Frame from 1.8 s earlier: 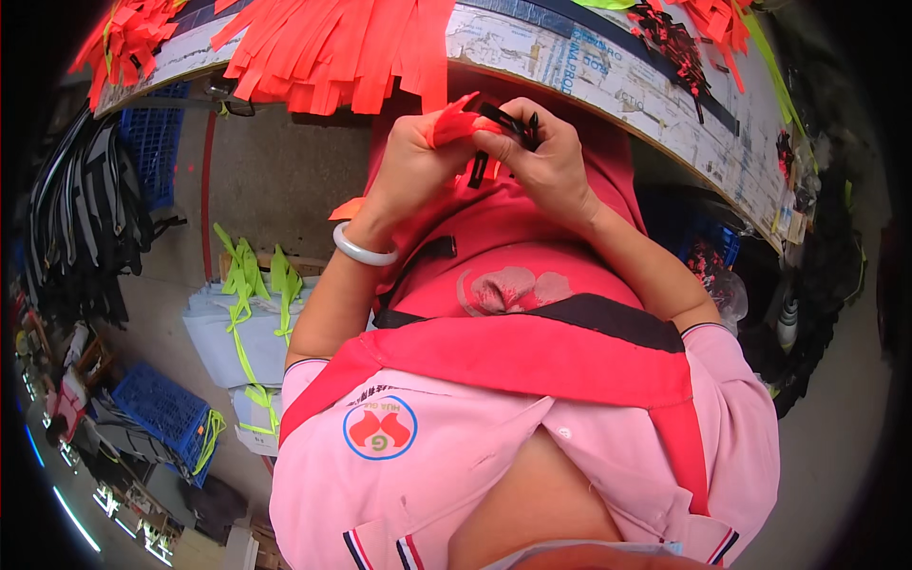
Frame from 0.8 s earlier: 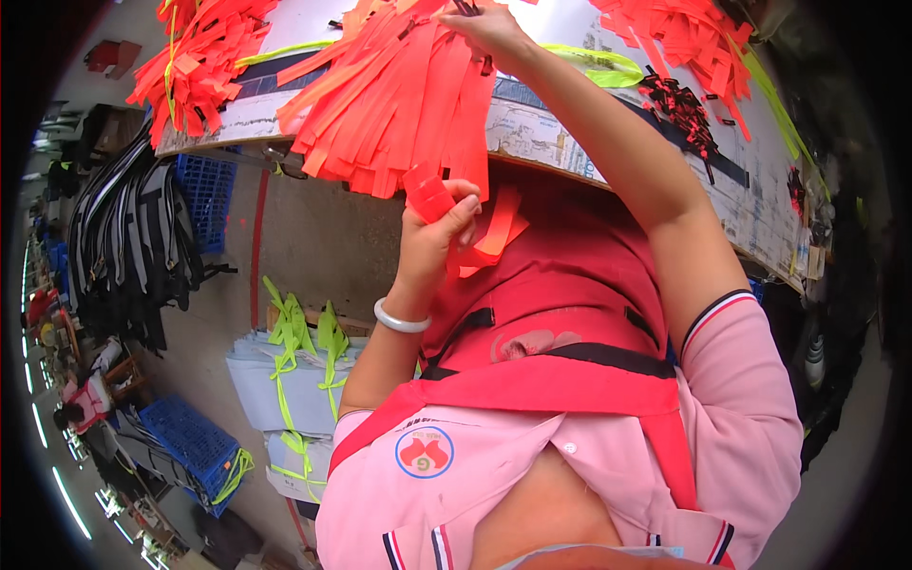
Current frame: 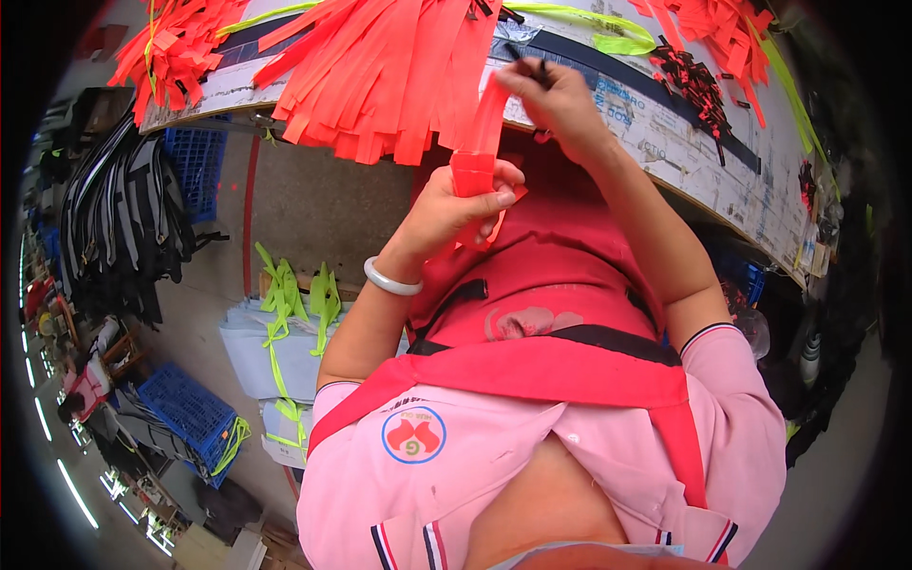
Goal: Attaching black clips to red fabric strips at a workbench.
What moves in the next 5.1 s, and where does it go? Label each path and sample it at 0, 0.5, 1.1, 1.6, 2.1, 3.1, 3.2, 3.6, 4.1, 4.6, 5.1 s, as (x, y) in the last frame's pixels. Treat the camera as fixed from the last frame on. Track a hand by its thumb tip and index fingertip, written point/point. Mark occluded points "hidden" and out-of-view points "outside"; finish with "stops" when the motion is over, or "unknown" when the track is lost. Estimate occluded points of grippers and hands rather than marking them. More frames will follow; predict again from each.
bunch of red fabric strips: (472, 174) (430, 149) (466, 165) (472, 163) (493, 185) (449, 166) (457, 171) (471, 176) (465, 175) (464, 179) (473, 188)
handful of black clips: (532, 68) (769, 137) hidden hidden hidden (548, 146) (553, 146) (559, 140) (553, 148) (558, 148) (543, 160)
red fabric strip: (492, 111) (656, 146) (515, 212) (514, 218) (512, 221) (508, 227) stops
black clip: hidden hidden hidden hidden hidden (509, 164) (515, 163) (530, 177) (532, 187) (536, 182) (530, 194)
left hand: (512, 197)/(517, 184) (460, 145)/(478, 143) (501, 168)/(512, 183) (505, 166)/(503, 154) (521, 167)/(514, 167) (494, 167)/(498, 162) (498, 171)/(502, 168) (510, 180)/(517, 173) (497, 176)/(508, 175) (499, 179)/(507, 174) (504, 183)/(509, 169)
right hand: (511, 76)/(510, 81) (712, 121)/(694, 124) (524, 154)/(507, 153) (525, 166)/(528, 163) (507, 173)/(519, 190) (531, 158)/(520, 158) (535, 154)/(520, 154) (546, 138)/(528, 146) (534, 156)/(520, 150) (544, 159)/(531, 158) (528, 164)/(515, 166)

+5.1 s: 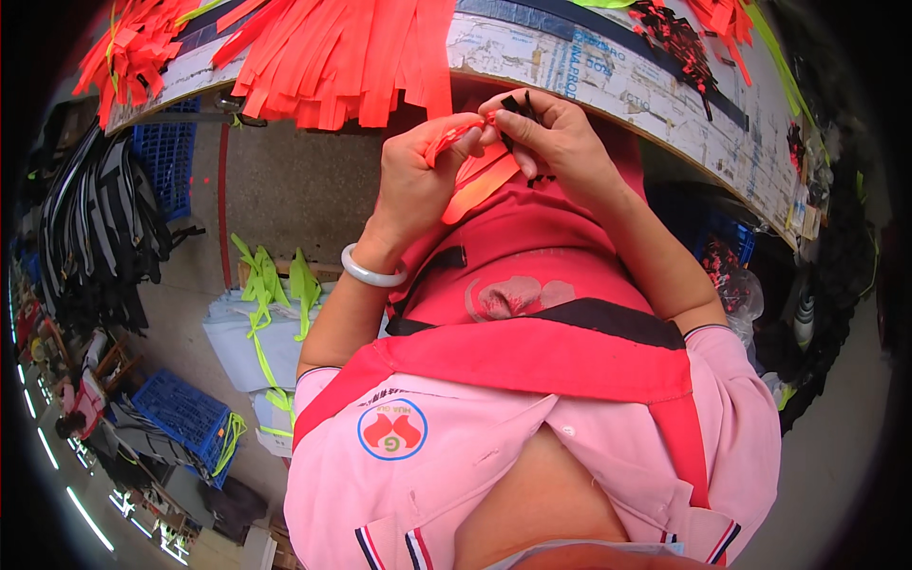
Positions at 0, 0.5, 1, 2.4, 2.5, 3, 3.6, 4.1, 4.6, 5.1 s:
bunch of red fabric strips: (445, 142) (448, 145) (425, 139) (410, 118) (412, 116) (438, 147) (444, 159) (449, 158) stops
handful of black clips: (519, 107) (516, 114) (550, 102) (525, 102) (526, 101) (524, 138) (520, 149) (524, 153) (518, 147) (516, 146)
red fabric strip: (482, 185) (482, 187) (481, 185) (474, 127) (474, 122) (478, 137) (475, 147) (482, 151) (475, 146) (476, 143)
black clip: (507, 143) (500, 157) (494, 171) (489, 156) (487, 152) (493, 166) (490, 178) (493, 182) (484, 175) (484, 177)
left hand: (477, 135)/(482, 121) (481, 140)/(489, 133) (473, 137)/(477, 124) (460, 124)/(471, 119) (464, 121)/(472, 118) (474, 140)/(478, 135) (473, 154)/(486, 136) (483, 162)/(488, 146) (483, 155)/(488, 140) (478, 147)/(485, 136)
right hand: (503, 111)/(489, 116) (495, 119)/(490, 127) (515, 109)/(512, 110) (488, 127)/(492, 127) (490, 119)/(490, 123) (480, 152)/(483, 130) (482, 158)/(486, 141) (484, 164)/(485, 143) (485, 158)/(482, 141) (484, 153)/(482, 137)

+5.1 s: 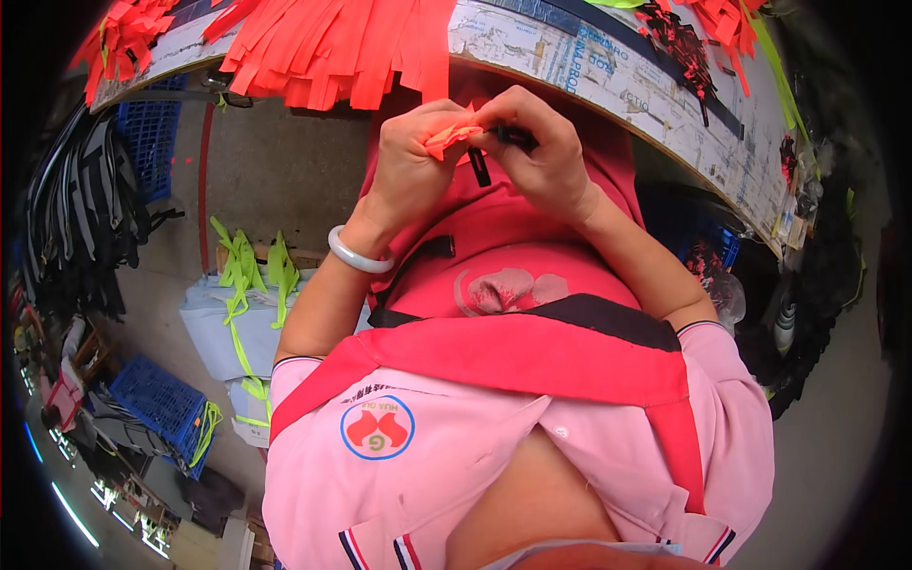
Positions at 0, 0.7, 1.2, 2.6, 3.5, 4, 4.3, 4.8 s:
bunch of red fabric strips: (447, 140) (504, 140) (514, 148) (425, 149) (409, 113) (435, 89) (444, 99) (456, 130)
handful of black clips: (514, 137) (560, 87) (541, 90) outside (518, 69) (534, 78) (514, 107) (505, 112)
red fabric strip: (475, 131) (541, 130) (525, 136) (432, 11) (438, 13) (438, 13) hidden hidden
black clip: (479, 167) (537, 119) (524, 115) hidden hidden hidden hidden hidden
left hand: (476, 135)/(483, 125) (524, 92)/(533, 96) (525, 99)/(534, 98) (413, 103)/(422, 105) (420, 74)/(450, 78) (475, 90)/(468, 84) (475, 104)/(469, 105) (473, 118)/(468, 118)
right hand: (480, 142)/(481, 125) (540, 87)/(547, 93) (534, 83)/(542, 87) outside (480, 82)/(483, 89) (497, 76)/(491, 71) (491, 105)/(492, 102) (486, 117)/(482, 126)

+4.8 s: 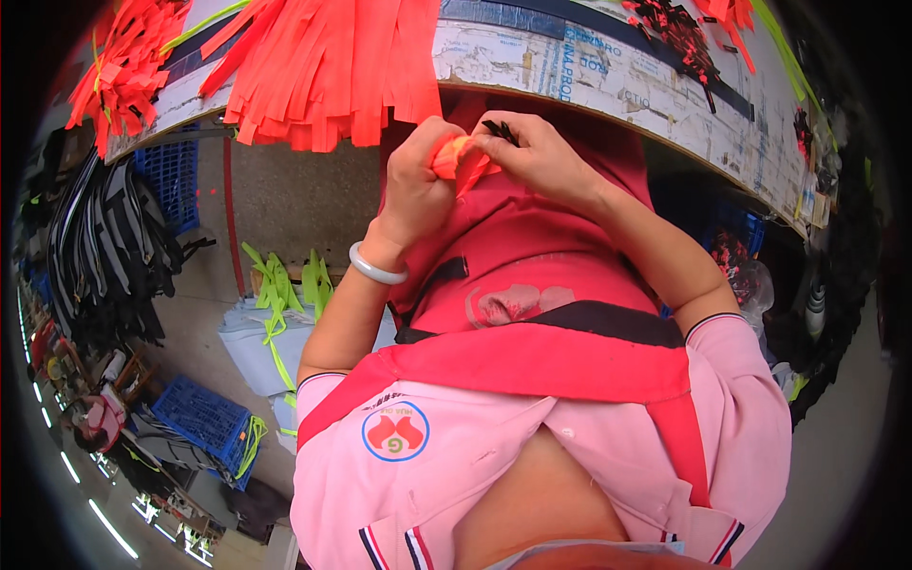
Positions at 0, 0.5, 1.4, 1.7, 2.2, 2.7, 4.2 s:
bunch of red fabric strips: (453, 158) (449, 147) (422, 146) (458, 175) (446, 156) (446, 156) (411, 145)
handful of black clips: (500, 133) (500, 132) (530, 122) (530, 113) (539, 121) (533, 136) hidden
black clip: hidden hidden (483, 137) (502, 150) (511, 163) (505, 181) (480, 177)
left hand: (468, 144)/(464, 145) (473, 138)/(472, 139) (463, 144)/(464, 138) (493, 177)/(493, 166) (478, 160)/(485, 150) (478, 159)/(485, 151) (458, 145)/(470, 142)
right hand: (481, 142)/(480, 149) (478, 143)/(481, 152) (501, 137)/(494, 145) (510, 114)/(488, 114) (504, 126)/(489, 130) (497, 137)/(495, 144) (490, 151)/(487, 148)

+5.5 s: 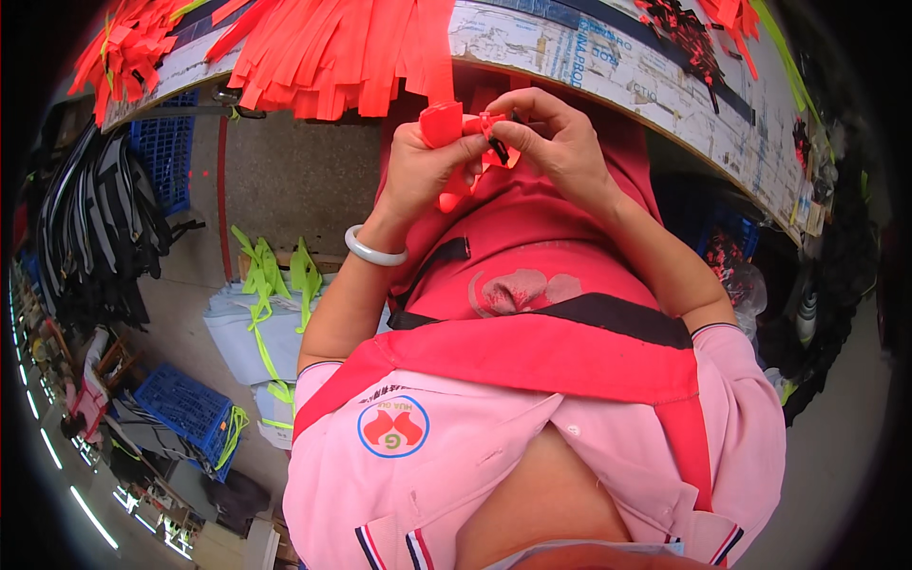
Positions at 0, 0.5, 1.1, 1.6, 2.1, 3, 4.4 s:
bunch of red fabric strips: (445, 128) (459, 141) (465, 150) (461, 150) (463, 154) (472, 144) (533, 141)
handful of black clips: hidden (533, 137) (544, 147) (540, 150) (540, 150) (538, 145) (560, 85)
black clip: (499, 150) (496, 158) (497, 169) (493, 169) (490, 172) (496, 171) (537, 110)
left hand: (484, 137)/(488, 131) (490, 142)/(496, 137) (497, 150)/(507, 143) (497, 150)/(507, 138) (498, 153)/(510, 136) (504, 148)/(508, 151) (534, 94)/(544, 91)
right hand: (497, 128)/(494, 120) (498, 147)/(498, 128) (504, 152)/(510, 138) (498, 156)/(505, 141) (501, 154)/(507, 141) (503, 148)/(509, 137) (546, 77)/(550, 83)

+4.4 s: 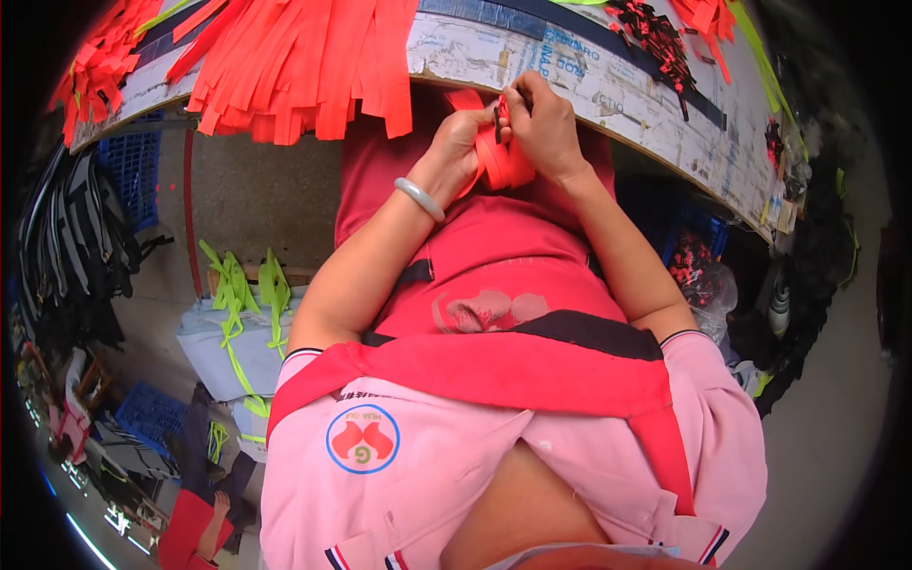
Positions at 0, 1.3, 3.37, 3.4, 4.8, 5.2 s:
bunch of red fabric strips: (494, 154) (436, 127) (419, 174) (420, 171) (399, 179) (423, 139)
handful of black clips: (523, 97) (482, 174) hidden hidden hidden (478, 95)
left hand: (496, 106)/(507, 102) (455, 99)/(462, 100) (409, 80)/(445, 109) (408, 77)/(444, 105) (386, 97)/(418, 120) (411, 108)/(411, 109)
right hand: (508, 89)/(512, 95) (453, 190)/(444, 175) (442, 77)/(435, 78) (443, 75)/(436, 75) (436, 90)/(436, 90) (441, 103)/(439, 108)

